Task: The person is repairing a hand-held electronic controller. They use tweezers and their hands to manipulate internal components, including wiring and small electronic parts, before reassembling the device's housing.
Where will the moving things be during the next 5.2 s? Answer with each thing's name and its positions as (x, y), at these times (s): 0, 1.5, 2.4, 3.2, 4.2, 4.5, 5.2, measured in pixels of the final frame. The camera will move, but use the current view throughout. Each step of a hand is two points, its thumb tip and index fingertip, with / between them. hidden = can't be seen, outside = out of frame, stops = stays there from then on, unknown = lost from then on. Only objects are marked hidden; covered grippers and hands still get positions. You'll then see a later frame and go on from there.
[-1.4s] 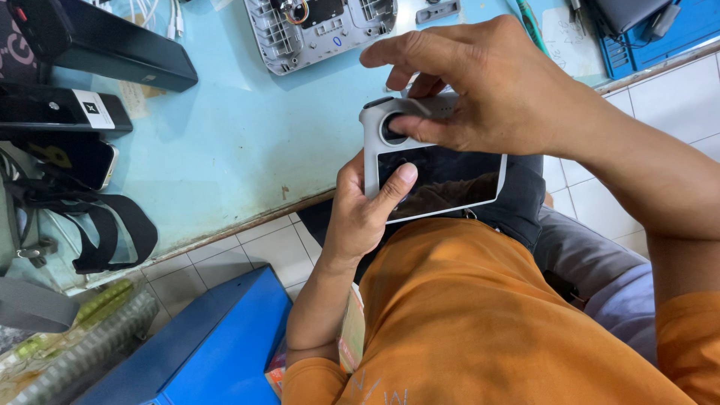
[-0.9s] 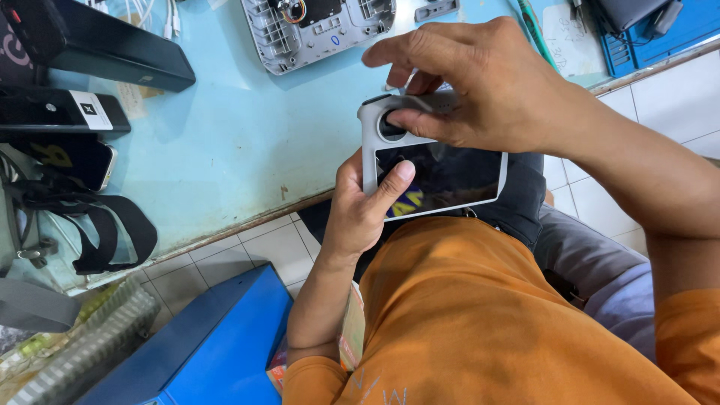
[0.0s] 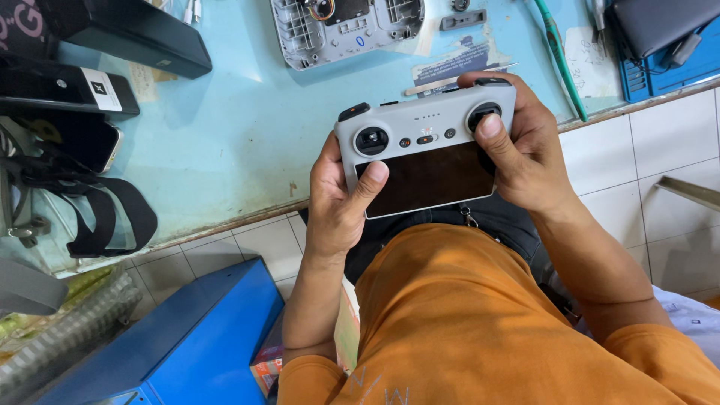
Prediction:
left hand: (382, 164)/(370, 119) (387, 158)/(379, 129) (376, 155)/(376, 130) (377, 164)/(371, 138) (371, 153)/(369, 141) (365, 151)/(366, 144) (378, 162)/(367, 145)
right hand: (482, 120)/(466, 87) (482, 125)/(471, 89) (477, 132)/(466, 93) (481, 133)/(465, 96) (475, 138)/(466, 99) (472, 140)/(465, 97) (470, 146)/(464, 103)

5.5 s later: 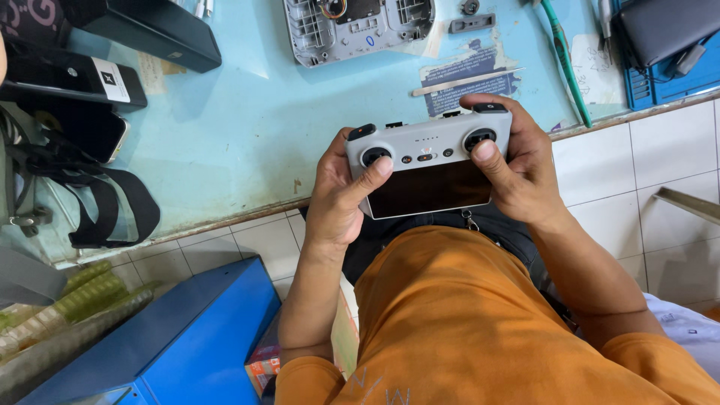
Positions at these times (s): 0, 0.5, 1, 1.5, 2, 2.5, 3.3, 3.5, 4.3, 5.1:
grey controller body with screen: (429, 161) (423, 165) (344, 202) (350, 206) (351, 193) (350, 191) (352, 196) (354, 197) stops
left hand: (385, 164)/(375, 143) (365, 143)/(373, 130) (366, 159)/(411, 180) (372, 154)/(415, 181) (366, 153)/(411, 185) (355, 150)/(403, 184) (355, 146)/(405, 184) (357, 144)/(407, 183) (373, 142)/(423, 187) (371, 143)/(423, 191)
right hand: (476, 145)/(469, 102) (453, 195)/(482, 135) (432, 195)/(416, 158) (429, 204)/(415, 167) (429, 203)/(421, 156) (423, 204)/(419, 160) (425, 196)/(423, 163) (425, 195)/(425, 160) (433, 183)/(424, 158) (429, 185)/(423, 163)

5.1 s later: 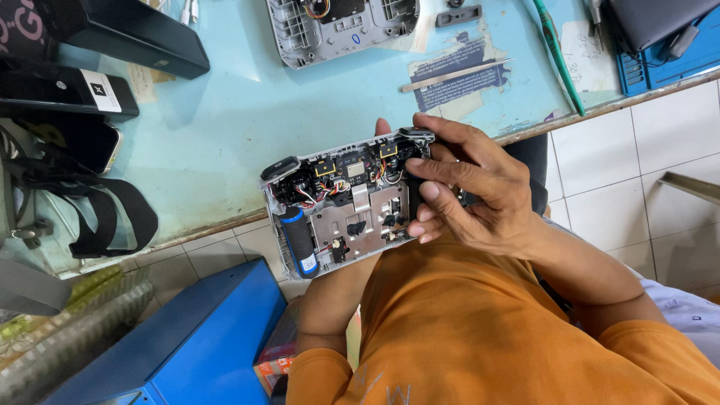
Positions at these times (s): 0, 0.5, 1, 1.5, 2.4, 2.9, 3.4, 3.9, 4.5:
grey controller body with screen: (347, 202) (343, 203) (346, 203) (346, 207) (360, 224) (361, 220) stops
left hand: (362, 140)/(416, 188) (358, 139)/(414, 189) (336, 143)/(397, 188) (317, 141)/(384, 182) (383, 125)/(431, 194) (390, 125)/(432, 200) (391, 127)/(435, 204) (387, 126)/(436, 199) (372, 122)/(445, 214)
right hand: (421, 181)/(414, 159) (426, 182)/(414, 160) (426, 200)/(412, 155) (419, 204)/(408, 159) (423, 182)/(433, 137) (426, 171)/(428, 136) (431, 162)/(428, 142) (427, 168)/(427, 140) (451, 160)/(417, 156)

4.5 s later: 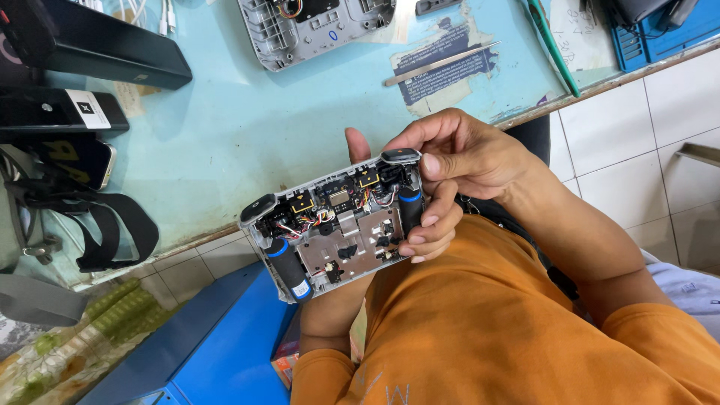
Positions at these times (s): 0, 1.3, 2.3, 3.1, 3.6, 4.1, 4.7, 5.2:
grey controller body with screen: (338, 223) (337, 221) (313, 206) (390, 144) (375, 136) (362, 133) (358, 143) (356, 150)
left hand: (345, 123)/(422, 217) (354, 120)/(417, 214) (286, 107)/(374, 163) (304, 130)/(360, 118) (302, 136)/(335, 135) (314, 130)/(316, 105) (346, 177)/(281, 118) (331, 166)/(291, 120)
right hand: (428, 159)/(393, 156) (418, 156)/(387, 155) (424, 174)/(417, 121) (447, 90)/(433, 78) (484, 118)/(519, 37) (412, 124)/(420, 73) (406, 133)/(418, 87) (407, 142)/(418, 102)

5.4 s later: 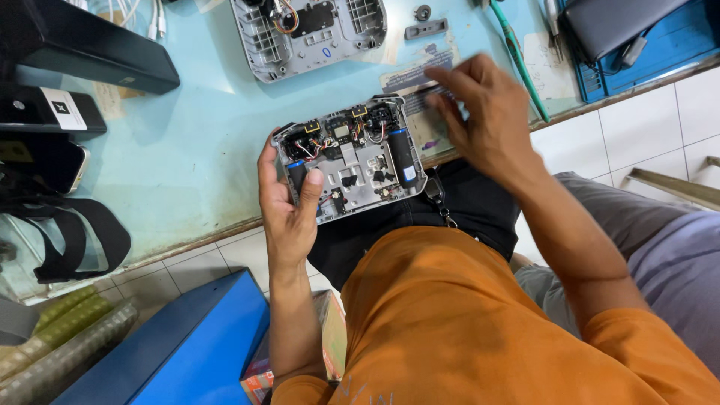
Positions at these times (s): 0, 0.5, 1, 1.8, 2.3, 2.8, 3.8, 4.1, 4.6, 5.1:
grey controller body with screen: (350, 158) (364, 143) (362, 134) (362, 134) (368, 127) stops
grey controller back cover: (308, 27) (308, 27) (308, 27) (308, 27) (308, 27) outside outside (304, 0) outside outside
metal tweezers: (414, 89) (465, 59) (527, 46) stops
green toothbrush: (519, 60) (518, 35) (533, 41) stops
left hand: (318, 171)/(283, 132) (339, 154)/(299, 114) (340, 140)/(294, 107) (346, 140)/(296, 120) (244, 16)/(227, 15) outside (242, 14)/outside (247, 22)/outside (286, 60)/outside (284, 4)/outside
right hand: (428, 98)/(433, 73) (487, 69)/(486, 49) (408, 134)/(422, 98) (405, 132)/(420, 96) (431, 83)/(433, 75) outside outside outside outside outside

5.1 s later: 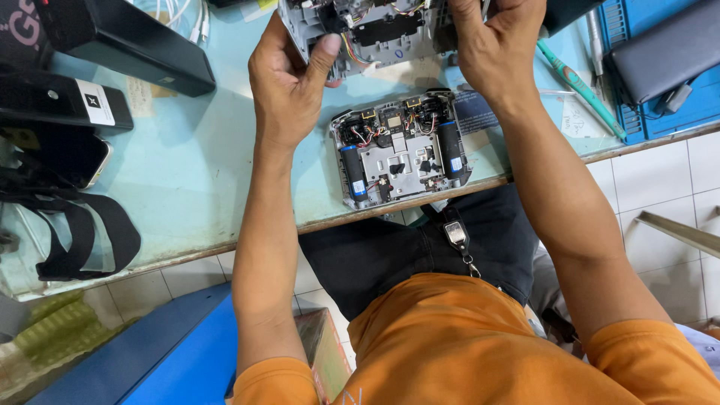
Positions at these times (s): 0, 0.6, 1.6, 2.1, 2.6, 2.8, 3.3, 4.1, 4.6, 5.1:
grey controller back cover: (377, 28) (379, 33) (362, 57) (301, 53) (384, 59) (389, 115) (398, 155) (405, 162) stops
left hand: (333, 37)/(324, 13) (334, 34)/(330, 20) (350, 125)/(313, 3) (176, 64)/outside (230, 62)/(293, 21) (331, 149)/(309, 97) (354, 174)/(335, 139) (366, 183)/(327, 133) (407, 230)/(378, 131) (389, 234)/(364, 119)
right hand: outside outside/(444, 8) (413, 106)/(354, 34) (389, 15)/(388, 16) (464, 4)/(469, 28) (450, 92)/(467, 66) (461, 147)/(456, 105) (451, 166)/(464, 118) (457, 155)/(471, 112) (528, 103)/(489, 93)

